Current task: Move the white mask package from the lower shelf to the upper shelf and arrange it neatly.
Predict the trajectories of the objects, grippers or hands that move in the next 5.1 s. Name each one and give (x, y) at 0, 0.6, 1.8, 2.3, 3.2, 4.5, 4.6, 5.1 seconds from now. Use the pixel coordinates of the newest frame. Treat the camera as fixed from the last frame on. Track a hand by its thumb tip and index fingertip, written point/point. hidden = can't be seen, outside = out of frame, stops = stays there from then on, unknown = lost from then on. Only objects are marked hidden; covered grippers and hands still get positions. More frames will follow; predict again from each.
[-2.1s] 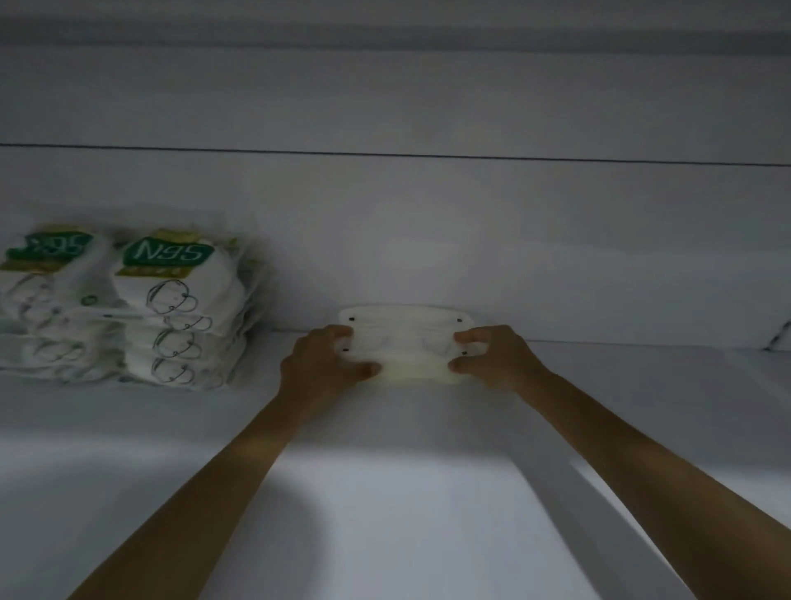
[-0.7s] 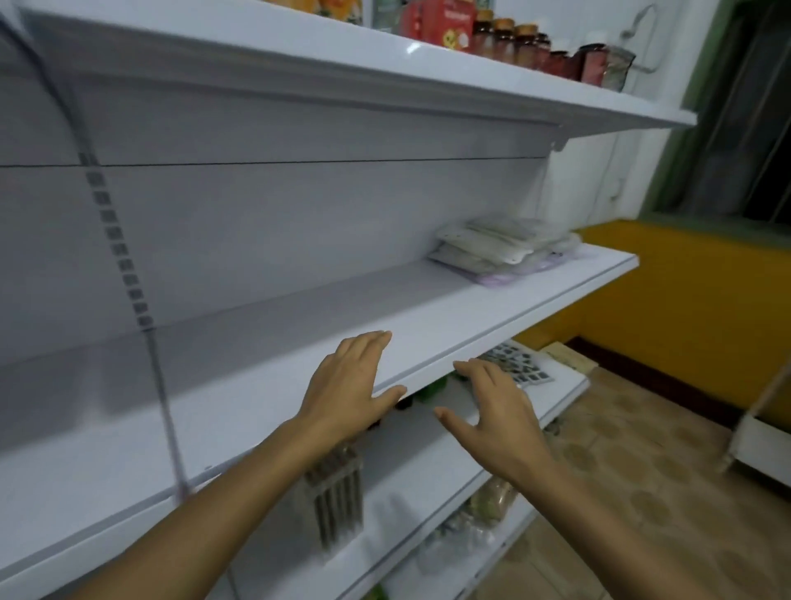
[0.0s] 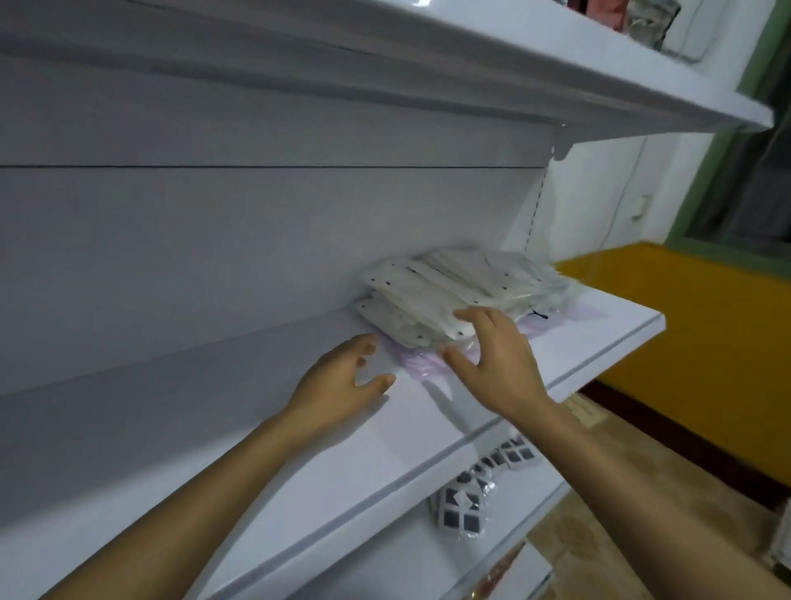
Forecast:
bunch of wrapped white masks: (426, 297) (442, 301) (458, 275) (400, 266) (195, 348) (263, 359) (259, 366) (251, 362)
left hand: (392, 378)/(376, 338) (411, 295)/(414, 299) (429, 257)/(417, 270) (408, 249)/(404, 263) (205, 333)/(190, 334) (200, 390)/(171, 394) (203, 394)/(169, 389) (159, 416)/(140, 391)
right hand: (442, 348)/(455, 316) (435, 286)/(433, 281) (454, 279)/(448, 276) (409, 301)/(393, 276) (238, 381)/(264, 282) (309, 346)/(320, 336) (304, 352)/(313, 336) (303, 354)/(310, 352)

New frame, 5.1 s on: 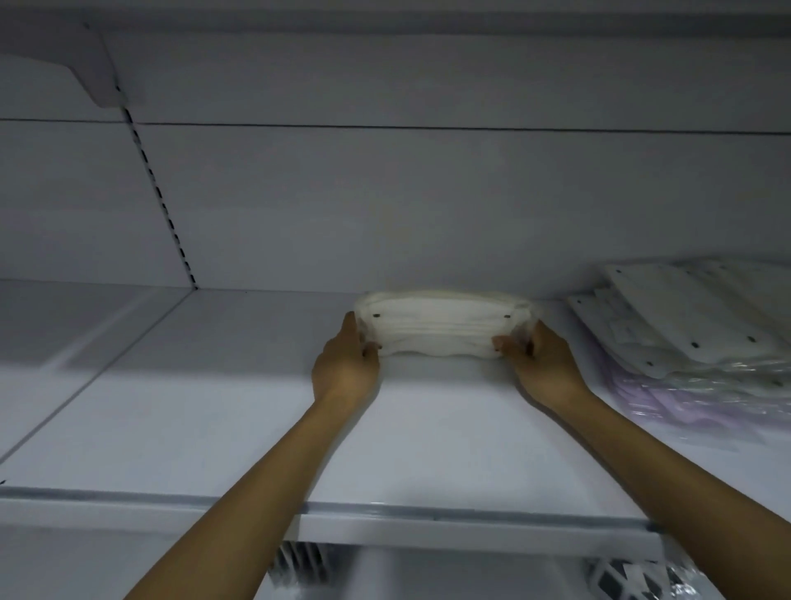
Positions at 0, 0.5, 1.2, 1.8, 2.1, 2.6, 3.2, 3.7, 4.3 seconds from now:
bunch of wrapped white masks: (445, 324) (233, 360) outside outside outside outside outside outside outside
left hand: (366, 342)/(360, 317) (130, 426)/(145, 414) outside outside outside outside outside outside outside
right hand: (495, 334)/(502, 334) (315, 350)/(333, 336) outside outside outside outside outside outside outside

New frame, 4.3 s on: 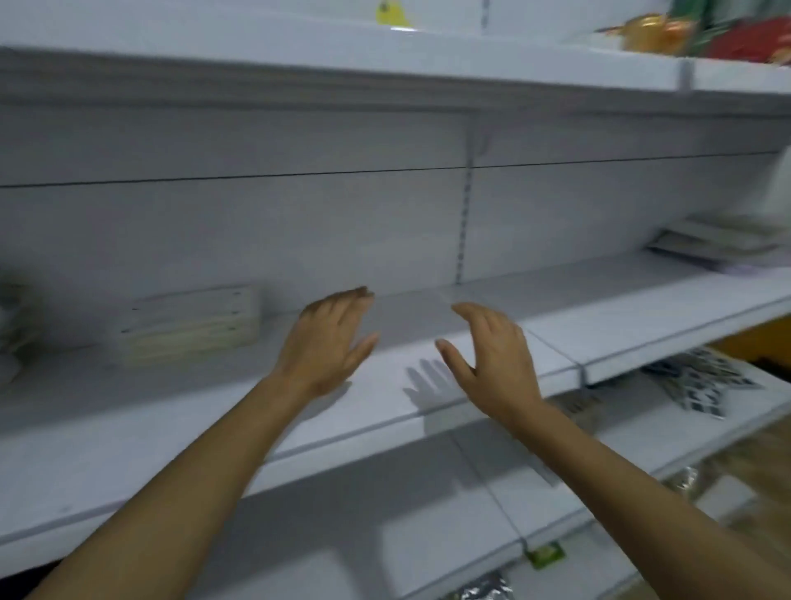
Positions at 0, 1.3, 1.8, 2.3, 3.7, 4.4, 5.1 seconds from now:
bunch of wrapped white masks: hidden (712, 236) (712, 236) (712, 236) (755, 208) (717, 236) (699, 247)
left hand: (374, 334)/(363, 305) (737, 267)/(721, 236) (747, 240)/(720, 219) (762, 248)/(713, 233) (744, 230)/(705, 232) (723, 234)/(699, 235) (706, 245)/(696, 242)
right hand: (440, 338)/(453, 310) (784, 276)/outside (770, 226)/(760, 220) (741, 233)/(727, 225) (771, 215)/(762, 212) (739, 226)/(727, 221) (732, 233)/(717, 222)

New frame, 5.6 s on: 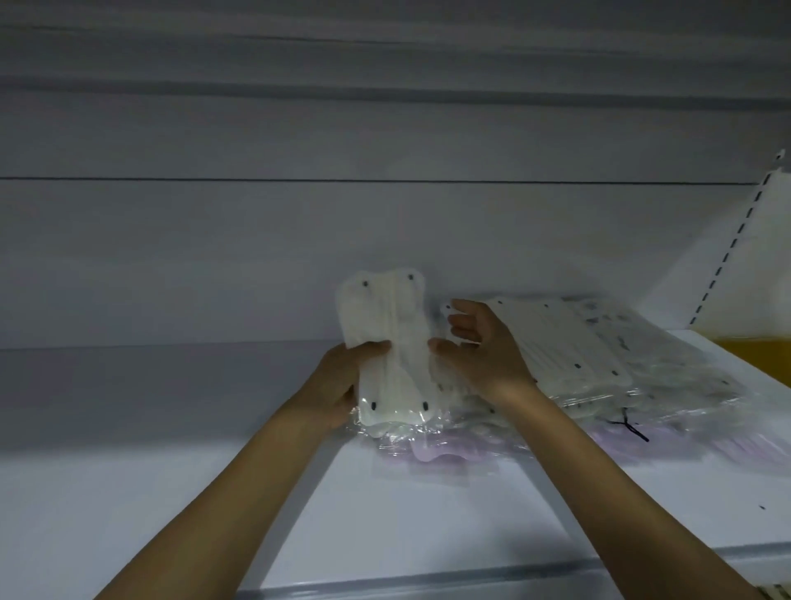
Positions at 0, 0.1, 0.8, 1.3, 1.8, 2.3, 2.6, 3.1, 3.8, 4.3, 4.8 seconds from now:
bunch of wrapped white masks: (389, 349) (365, 342) (177, 393) (180, 386) (133, 397) outside outside outside outside outside outside
left hand: (391, 347)/(396, 343) (353, 339)/(362, 334) (116, 403)/(99, 365) (106, 388)/(110, 391) (25, 399)/(12, 396) outside outside outside outside outside outside
right hand: (427, 339)/(447, 300) (419, 327)/(446, 295) (221, 397)/(244, 358) (255, 391)/(264, 369) (233, 390)/(232, 386) outside outside outside outside outside outside

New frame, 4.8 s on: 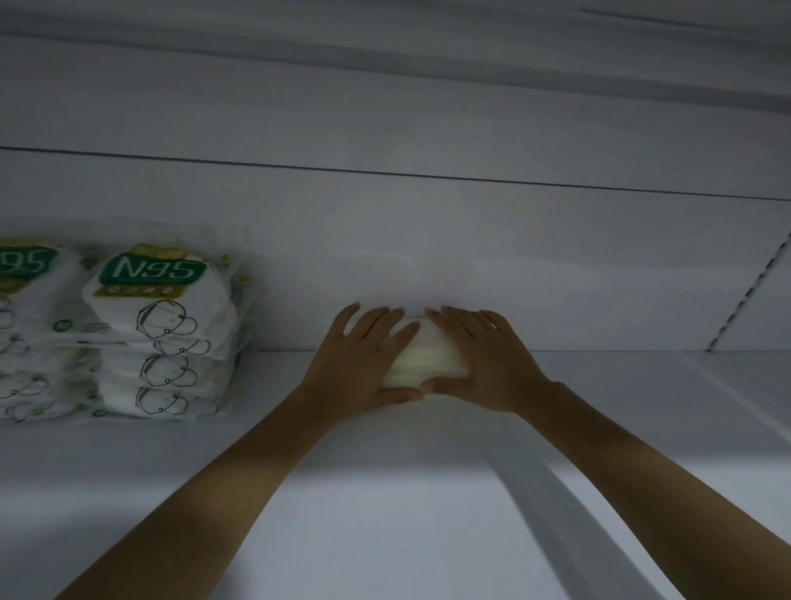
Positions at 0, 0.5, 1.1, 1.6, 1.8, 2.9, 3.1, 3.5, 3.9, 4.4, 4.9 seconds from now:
bunch of wrapped white masks: (420, 346) (441, 358) (581, 423) hidden hidden hidden hidden hidden hidden hidden hidden
left hand: (416, 386)/(404, 322) (431, 381)/(420, 321) outside outside outside outside outside outside outside outside outside
right hand: (422, 379)/(436, 319) (464, 387)/(478, 342) outside outside outside outside outside outside outside outside outside

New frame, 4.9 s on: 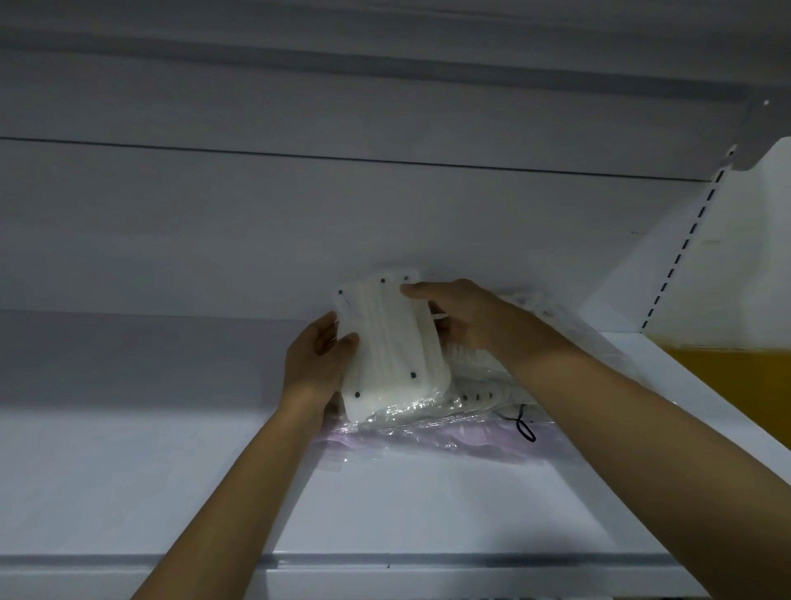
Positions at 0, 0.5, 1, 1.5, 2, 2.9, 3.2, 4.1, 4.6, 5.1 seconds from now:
bunch of wrapped white masks: (389, 344) (299, 260) (189, 317) (129, 324) (159, 338) (167, 341) (165, 340) outside hidden hidden
left hand: (352, 336)/(335, 314) (287, 254)/(305, 250) (189, 323)/(181, 305) (22, 324)/(62, 303) (96, 353)/(60, 345) (98, 359)/(83, 343) (85, 357)/(82, 340) unknown
right hand: (389, 297)/(400, 306) (295, 241)/(303, 222) (164, 304)/(201, 286) (199, 345)/(200, 322) (199, 352)/(224, 327) (201, 357)/(223, 346) (222, 355)/(221, 349) outside unknown

